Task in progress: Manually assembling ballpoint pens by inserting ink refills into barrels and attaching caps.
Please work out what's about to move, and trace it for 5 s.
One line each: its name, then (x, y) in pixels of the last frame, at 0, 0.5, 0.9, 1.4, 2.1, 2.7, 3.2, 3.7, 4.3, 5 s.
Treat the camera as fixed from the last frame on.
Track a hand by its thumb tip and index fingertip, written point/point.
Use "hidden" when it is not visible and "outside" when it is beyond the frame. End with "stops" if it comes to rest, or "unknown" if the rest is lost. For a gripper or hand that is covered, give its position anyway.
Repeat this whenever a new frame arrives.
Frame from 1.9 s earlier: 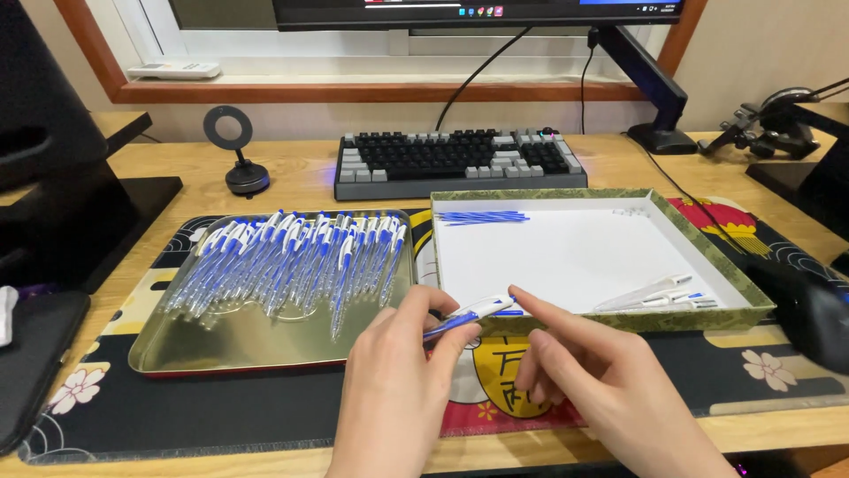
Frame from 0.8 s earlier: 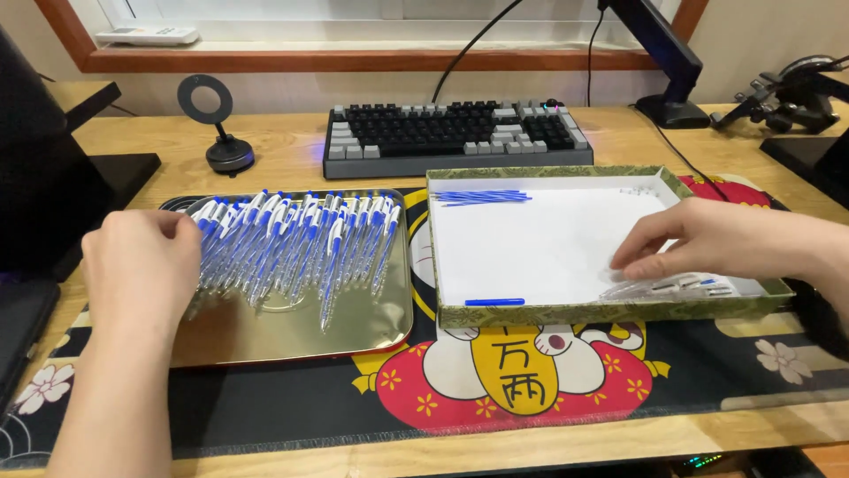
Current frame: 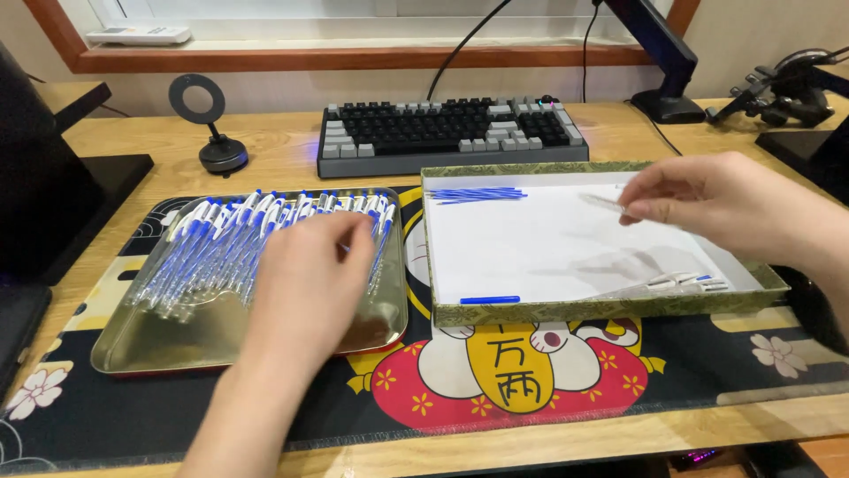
clear pen barrel with white clip: (629, 210) (453, 193) (304, 223) (326, 228) (442, 268) (435, 271) (437, 274) (441, 279) (467, 295) (455, 286)
small metal spring: hidden hidden hidden hidden hidden hidden hidden hidden (512, 282) (501, 269)
left hand: (364, 229)/(378, 245) (414, 235)/(425, 228) (320, 233)/(311, 223) (339, 239)/(325, 232) (463, 273)/(452, 256) (455, 273)/(445, 264) (456, 278)/(447, 267) (466, 280)/(458, 269) (498, 297)/(482, 289) (485, 289)/(473, 278)
right hand: (633, 210)/(623, 213) (512, 164)/(501, 167) (583, 163)/(587, 169) (619, 189)/(617, 188) (623, 177)/(615, 173) (745, 187)/(719, 181) unknown

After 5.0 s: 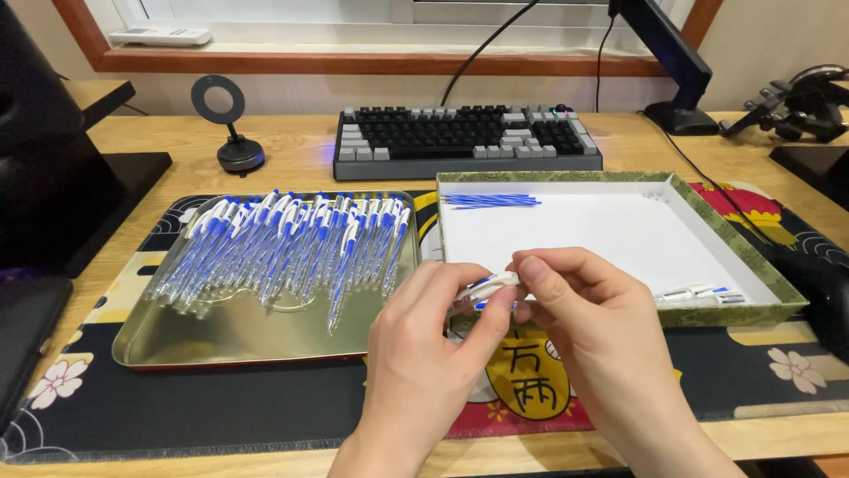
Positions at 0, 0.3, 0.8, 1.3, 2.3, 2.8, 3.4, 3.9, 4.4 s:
clear pen barrel with white clip: (474, 291) (470, 294) (469, 291) (470, 297) (489, 312) (500, 259) (483, 259) (501, 267) (482, 257)
thin blue ink refill: hidden hidden hidden hidden (589, 166) (595, 164) (627, 172) (611, 185) (566, 217)
left hand: (504, 295)/(491, 284) (508, 297)/(493, 283) (503, 290)/(490, 282) (505, 296)/(490, 287) (495, 322)/(482, 311) (514, 269)/(515, 244) (514, 256)/(525, 232) (538, 268)/(544, 249) (526, 251)/(525, 240)
right hand: (530, 270)/(518, 264) (523, 275)/(509, 270) (495, 182)/(484, 192) (492, 206)/(501, 207) (584, 179)/(577, 150) (586, 193)/(574, 203) (628, 168)/(604, 177) (610, 182)/(588, 190) (553, 233)/(531, 231)

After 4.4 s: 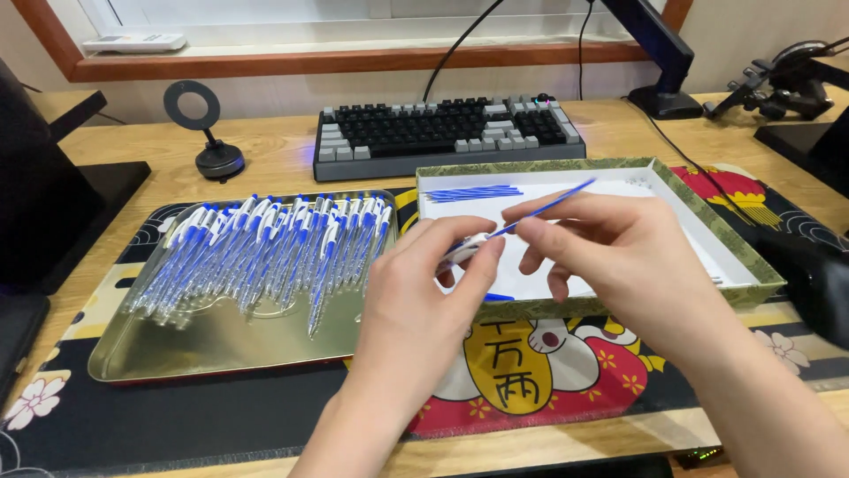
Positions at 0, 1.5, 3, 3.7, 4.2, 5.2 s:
clear pen barrel with white clip: (454, 255) (437, 255) (425, 266) (434, 267) (451, 269) (451, 255)
blue pen plunger cap: (496, 297) (493, 219) (473, 231) (475, 243) (487, 242) (511, 239)
left hand: (496, 247)/(497, 236) (462, 251)/(463, 243) (458, 251)/(458, 231) (469, 259)/(469, 230) (477, 272)/(475, 231) (469, 263)/(463, 235)
right hand: (524, 228)/(504, 227) (489, 216)/(484, 224) (485, 224)/(484, 226) (483, 233)/(480, 243) (481, 255)/(476, 259) (517, 287)/(506, 224)

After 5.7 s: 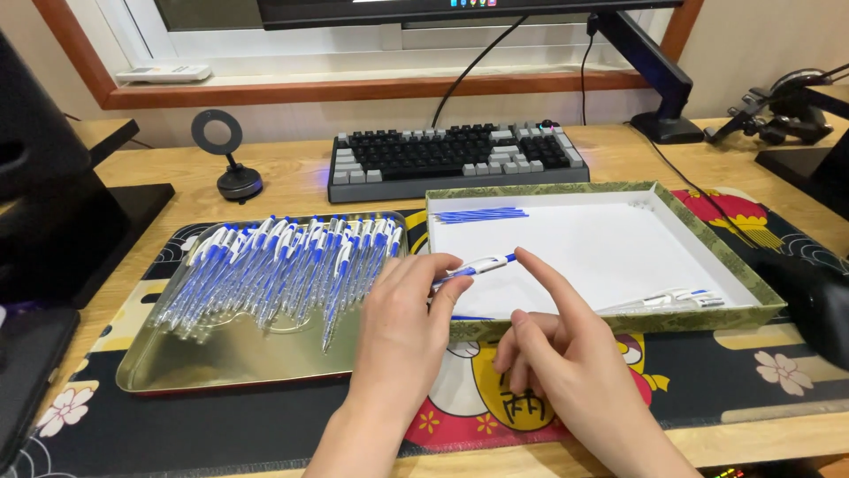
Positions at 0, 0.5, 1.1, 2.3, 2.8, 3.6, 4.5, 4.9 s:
clear pen barrel with white clip: (456, 274) (455, 271) (453, 277) (192, 259) hidden hidden hidden hidden
clear pen barrel with white clip: hidden hidden hidden hidden hidden (610, 303) (610, 174) (536, 162)
left hand: (464, 279)/(459, 267) (471, 278)/(463, 265) (467, 284)/(459, 264) (185, 259)/(189, 264) (199, 233)/(200, 237) (305, 218)/(320, 217) (399, 224)/(415, 214) (527, 243)/(524, 219)
right hand: (516, 314)/(510, 249) (527, 312)/(524, 246) (529, 316)/(516, 255) (545, 315)/(521, 310) (582, 280)/(585, 292) (599, 309)/(589, 315) (620, 184)/(600, 168) (539, 159)/(537, 105)

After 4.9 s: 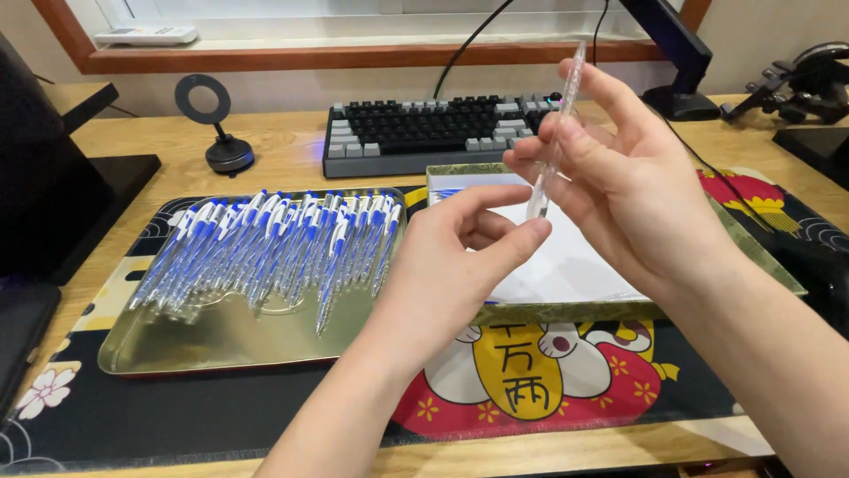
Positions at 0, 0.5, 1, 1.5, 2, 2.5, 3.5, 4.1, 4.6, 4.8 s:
clear pen barrel with white clip: (556, 133) (406, 163) (424, 187) (432, 194) (452, 232) (457, 233) (454, 230) (446, 228) (446, 232) (442, 225)
small metal spring: hidden hidden hidden hidden (577, 198) (509, 216) hidden hidden hidden hidden
left hand: (544, 225)/(539, 198) (413, 152)/(438, 151) (432, 209)/(434, 204) (437, 217)/(442, 204) (453, 246)/(455, 229) (458, 249)/(458, 232) (455, 245)/(458, 227) (447, 240)/(448, 222) (447, 244)/(449, 225) (445, 239)/(444, 220)
right hand: (561, 129)/(559, 68) (475, 186)/(484, 170) (652, 176)/(646, 183) (648, 194)/(645, 188) (578, 199)/(567, 204) (515, 221)/(507, 217) (508, 209)/(499, 204) (498, 215)/(489, 192) (503, 194)/(504, 200) (499, 177)/(501, 165)

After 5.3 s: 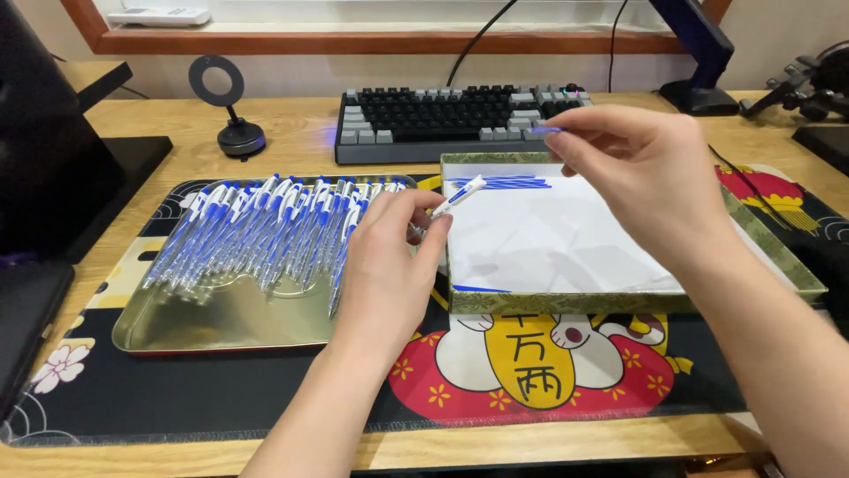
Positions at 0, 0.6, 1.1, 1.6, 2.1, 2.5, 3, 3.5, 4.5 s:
clear pen barrel with white clip: (444, 206) (454, 213) (447, 212) (450, 224) (451, 211) stops
thin blue ink refill: (547, 130) (541, 153) hidden hidden hidden hidden hidden hidden hidden
blue pen plunger cap: (480, 288) (480, 288) (478, 288) (472, 268) (478, 203) (523, 160) (521, 161) (516, 164) (505, 183)
left hand: (443, 218)/(444, 205) (453, 227)/(455, 210) (452, 222)/(449, 202) (456, 232)/(459, 214) (459, 222)/(460, 202) (448, 226)/(461, 198) stops
right hand: (550, 142)/(543, 131) (516, 165)/(501, 174) (496, 290)/(489, 287) (486, 265)/(485, 260) (489, 199)/(473, 193) (519, 161)/(520, 147) (500, 179)/(503, 162) (505, 175)/(504, 148) (521, 172)/(506, 171)

